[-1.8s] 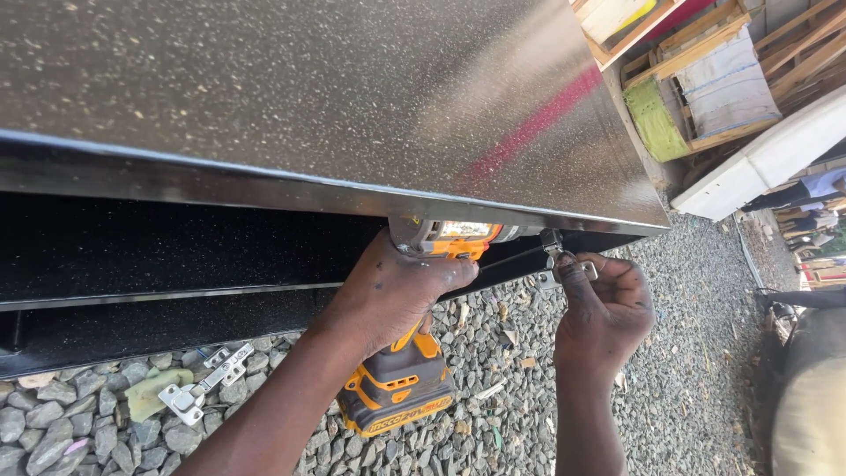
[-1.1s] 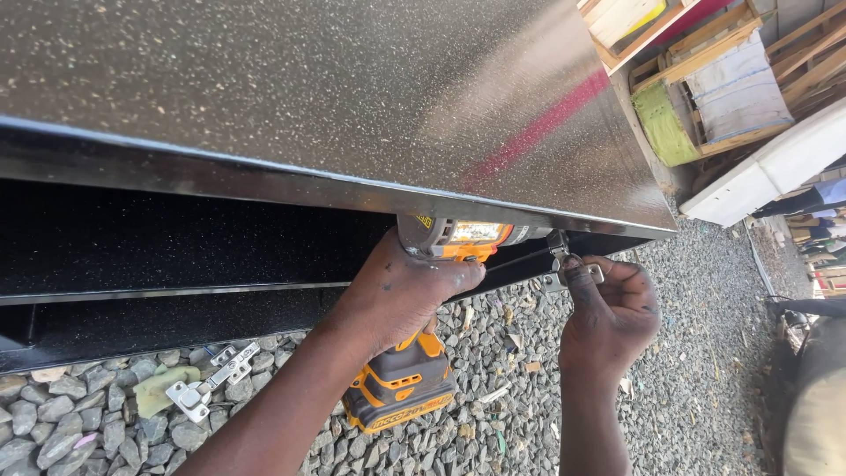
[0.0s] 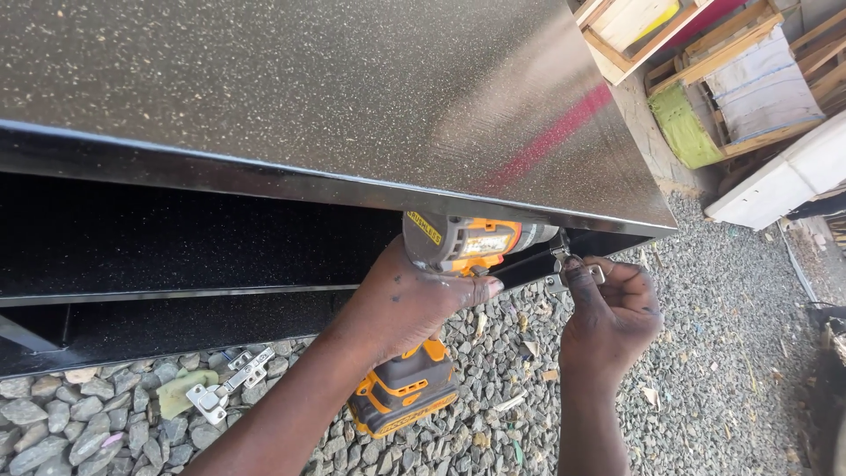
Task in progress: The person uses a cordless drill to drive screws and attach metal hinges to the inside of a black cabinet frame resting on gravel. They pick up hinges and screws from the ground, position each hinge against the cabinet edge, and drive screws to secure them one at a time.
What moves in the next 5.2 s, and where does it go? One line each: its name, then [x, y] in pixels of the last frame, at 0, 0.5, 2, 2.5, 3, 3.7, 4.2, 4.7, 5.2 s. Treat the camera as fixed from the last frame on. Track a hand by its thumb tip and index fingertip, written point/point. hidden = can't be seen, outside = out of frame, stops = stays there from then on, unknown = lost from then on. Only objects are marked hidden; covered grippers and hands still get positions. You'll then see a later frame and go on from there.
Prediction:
orange and grey cordless drill: [430, 311] [416, 302] [424, 297] [346, 349] [256, 383] [223, 408] [196, 416] [184, 429] [177, 448]
silver metal cabinet hinge: [564, 254] [560, 254] [554, 251] [456, 279] [432, 273] [393, 274] [400, 259] [404, 283] [435, 248]
small silver screw: hidden hidden hidden [484, 246] [410, 269] [379, 281] [358, 281] [363, 304] [358, 315]
left hand: [484, 292]/[488, 246] [482, 278]/[474, 241] [464, 292]/[468, 241] [397, 334]/[366, 284] [312, 364]/[290, 302] [273, 396]/[250, 315] [255, 402]/[234, 321] [247, 415]/[232, 340] [236, 429]/[229, 355]
right hand: [573, 270]/[596, 268] [572, 271]/[594, 269] [563, 273]/[588, 268] [466, 289]/[474, 288] [473, 306]/[481, 290] [401, 304]/[415, 278] [403, 294]/[396, 290] [431, 307]/[442, 260] [448, 264]/[456, 229]

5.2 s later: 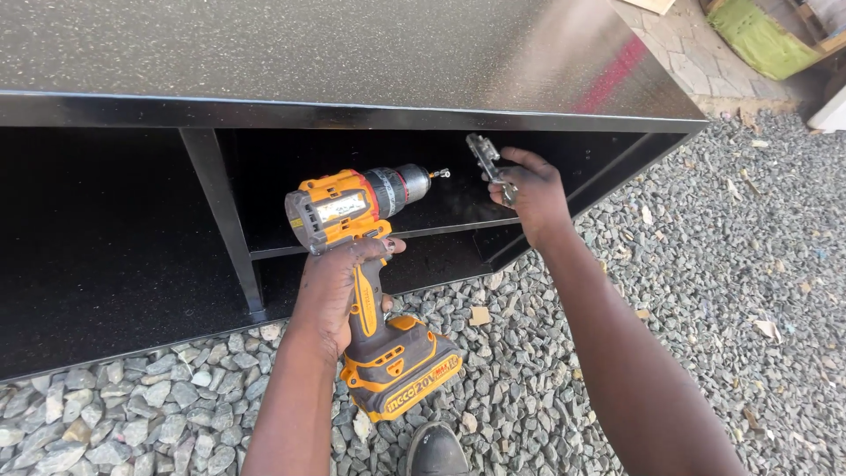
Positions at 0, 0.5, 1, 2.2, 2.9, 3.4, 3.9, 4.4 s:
orange and grey cordless drill: [368, 274] [381, 278] [402, 290] [402, 292] [387, 281] [397, 276] [408, 279] [422, 296]
silver metal cabinet hinge: [490, 167] [473, 167] [486, 176] [486, 176] [494, 183] [496, 195] [537, 208] [581, 182]
small silver screw: [444, 173] [476, 180] [495, 200] [521, 218] [485, 186] [489, 179] [505, 183] [523, 204]
left hand: [396, 246]/[379, 227] [405, 250]/[420, 241] [425, 263]/[438, 256] [422, 271]/[428, 249] [400, 257]/[404, 234] [421, 253]/[418, 240] [430, 257]/[436, 246] [449, 277]/[444, 255]
right hand: [504, 174]/[504, 152] [502, 167]/[481, 156] [506, 202]/[497, 189] [536, 212]/[509, 203] [503, 206]/[509, 188] [481, 248]/[486, 202] [553, 229]/[556, 224] [599, 196]/[608, 201]

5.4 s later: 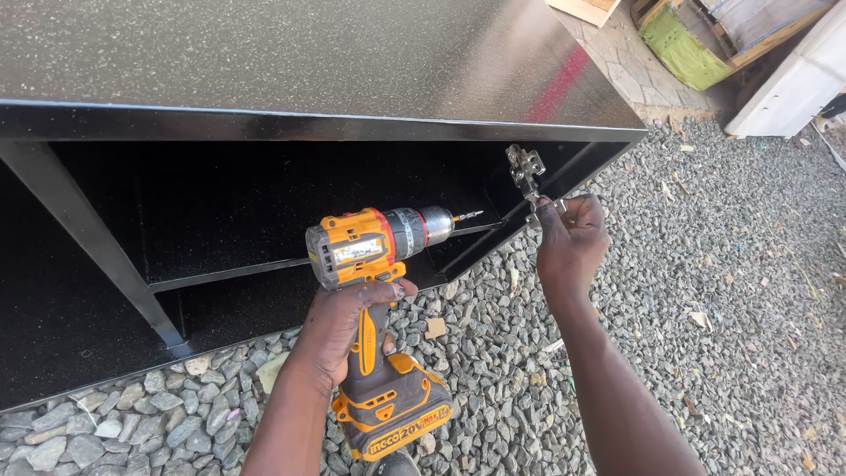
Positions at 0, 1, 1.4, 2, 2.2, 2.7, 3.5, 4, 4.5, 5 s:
orange and grey cordless drill: [373, 311] [419, 263] [425, 253] [424, 250] [425, 250] [420, 248] stops
small silver screw: [476, 213] [517, 170] hidden hidden hidden hidden hidden hidden hidden hidden
left hand: [402, 294]/[394, 268] [446, 252]/[436, 223] [455, 240]/[436, 215] [454, 239]/[436, 214] [453, 235]/[436, 207] [449, 235]/[438, 207] [448, 228]/[433, 205] [446, 230]/[434, 209] [448, 233]/[436, 214] [446, 234]/[442, 212]
right hand: [549, 201]/[554, 213] [544, 203]/[550, 214] [540, 202]/[547, 214] [539, 204]/[546, 214] [534, 201]/[542, 213] [533, 200]/[541, 211] [530, 201]/[541, 212] [528, 204]/[540, 215] stops

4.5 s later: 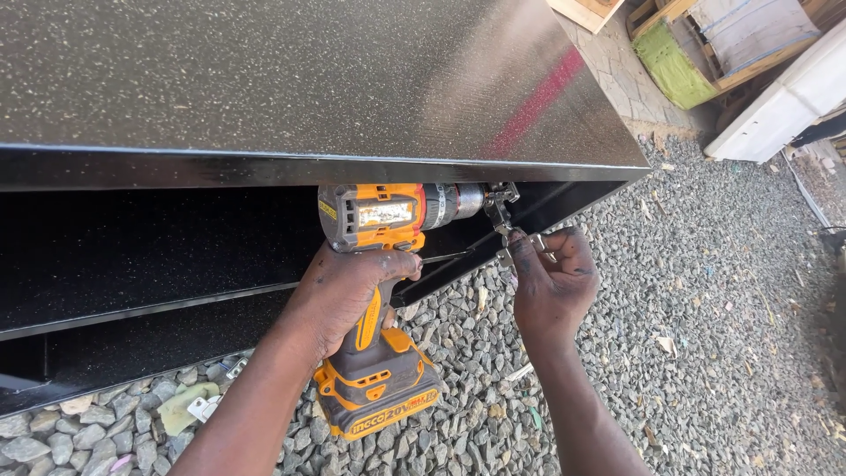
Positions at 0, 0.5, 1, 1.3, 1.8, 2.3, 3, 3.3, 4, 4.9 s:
left hand: [418, 274]/[406, 245] [416, 272]/[414, 241] [418, 273]/[411, 239] [413, 273]/[406, 236] [413, 270]/[403, 234] [422, 267]/[409, 237] [415, 275]/[410, 243] [414, 275]/[412, 242] [412, 257]/[407, 254] [420, 258]/[413, 247]

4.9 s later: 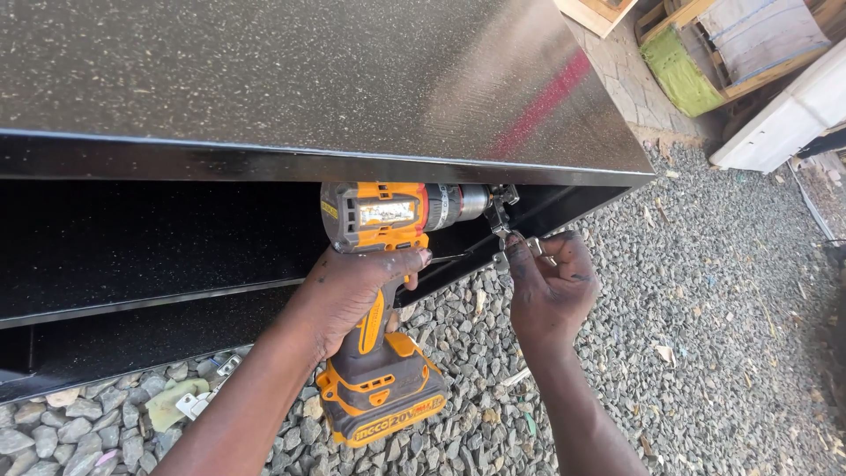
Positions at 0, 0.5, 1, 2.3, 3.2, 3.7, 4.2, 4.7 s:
orange and grey cordless drill: [382, 287] [334, 321] [267, 407] outside outside outside stops
silver metal cabinet hinge: [501, 221] [494, 222] [504, 239] [491, 245] stops
silver metal cabinet hinge: [206, 390] [206, 390] [206, 390] [206, 390] [196, 414] outside outside outside
left hand: [425, 262]/[417, 251] [381, 293]/[352, 260] [330, 362]/[307, 310] outside/[193, 474] [138, 470]/outside [123, 460]/[153, 392] [131, 410]/[160, 386] [163, 422]/[180, 397]
right hand: [517, 242]/[526, 253] [512, 237]/[522, 247] [527, 243]/[537, 253] [286, 421]/[278, 415] [238, 378]/[247, 376] [276, 411]/[278, 383] [196, 449]/[190, 435] [208, 447]/[219, 399]

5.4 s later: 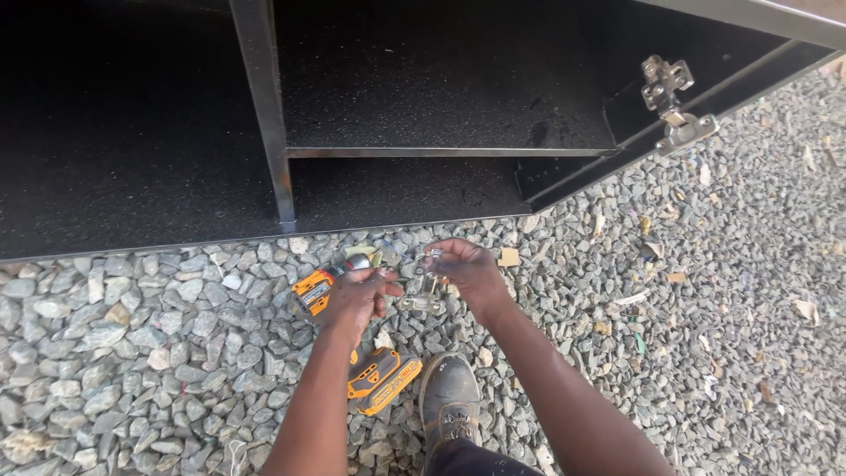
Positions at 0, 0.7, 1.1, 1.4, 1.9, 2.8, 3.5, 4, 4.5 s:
orange and grey cordless drill: [350, 333] [358, 329] [395, 326] [442, 327] [461, 334] [461, 330] [479, 300] [456, 294] [385, 310]
silver metal cabinet hinge: [426, 284] [434, 290] [434, 290] [434, 290] [434, 290] [434, 290] [434, 290] [438, 295] [441, 298]
small silver screw: hidden hidden hidden hidden [404, 259] hidden hidden [473, 218] [445, 228]
left hand: [382, 272]/[392, 278] [347, 264]/[346, 267] [295, 239]/[299, 247] [354, 247]/[357, 252] [394, 248]/[401, 259] [394, 242]/[405, 239] [401, 278]/[390, 241] [504, 302]/[464, 281] [406, 288]/[399, 291]
right hand: [425, 264]/[428, 250] [340, 354]/[367, 320] [390, 358]/[395, 307] [448, 362]/[444, 351] [461, 369]/[464, 352] [465, 355]/[474, 316] [486, 324]/[498, 288] [459, 339]/[473, 288] [439, 293]/[453, 291]

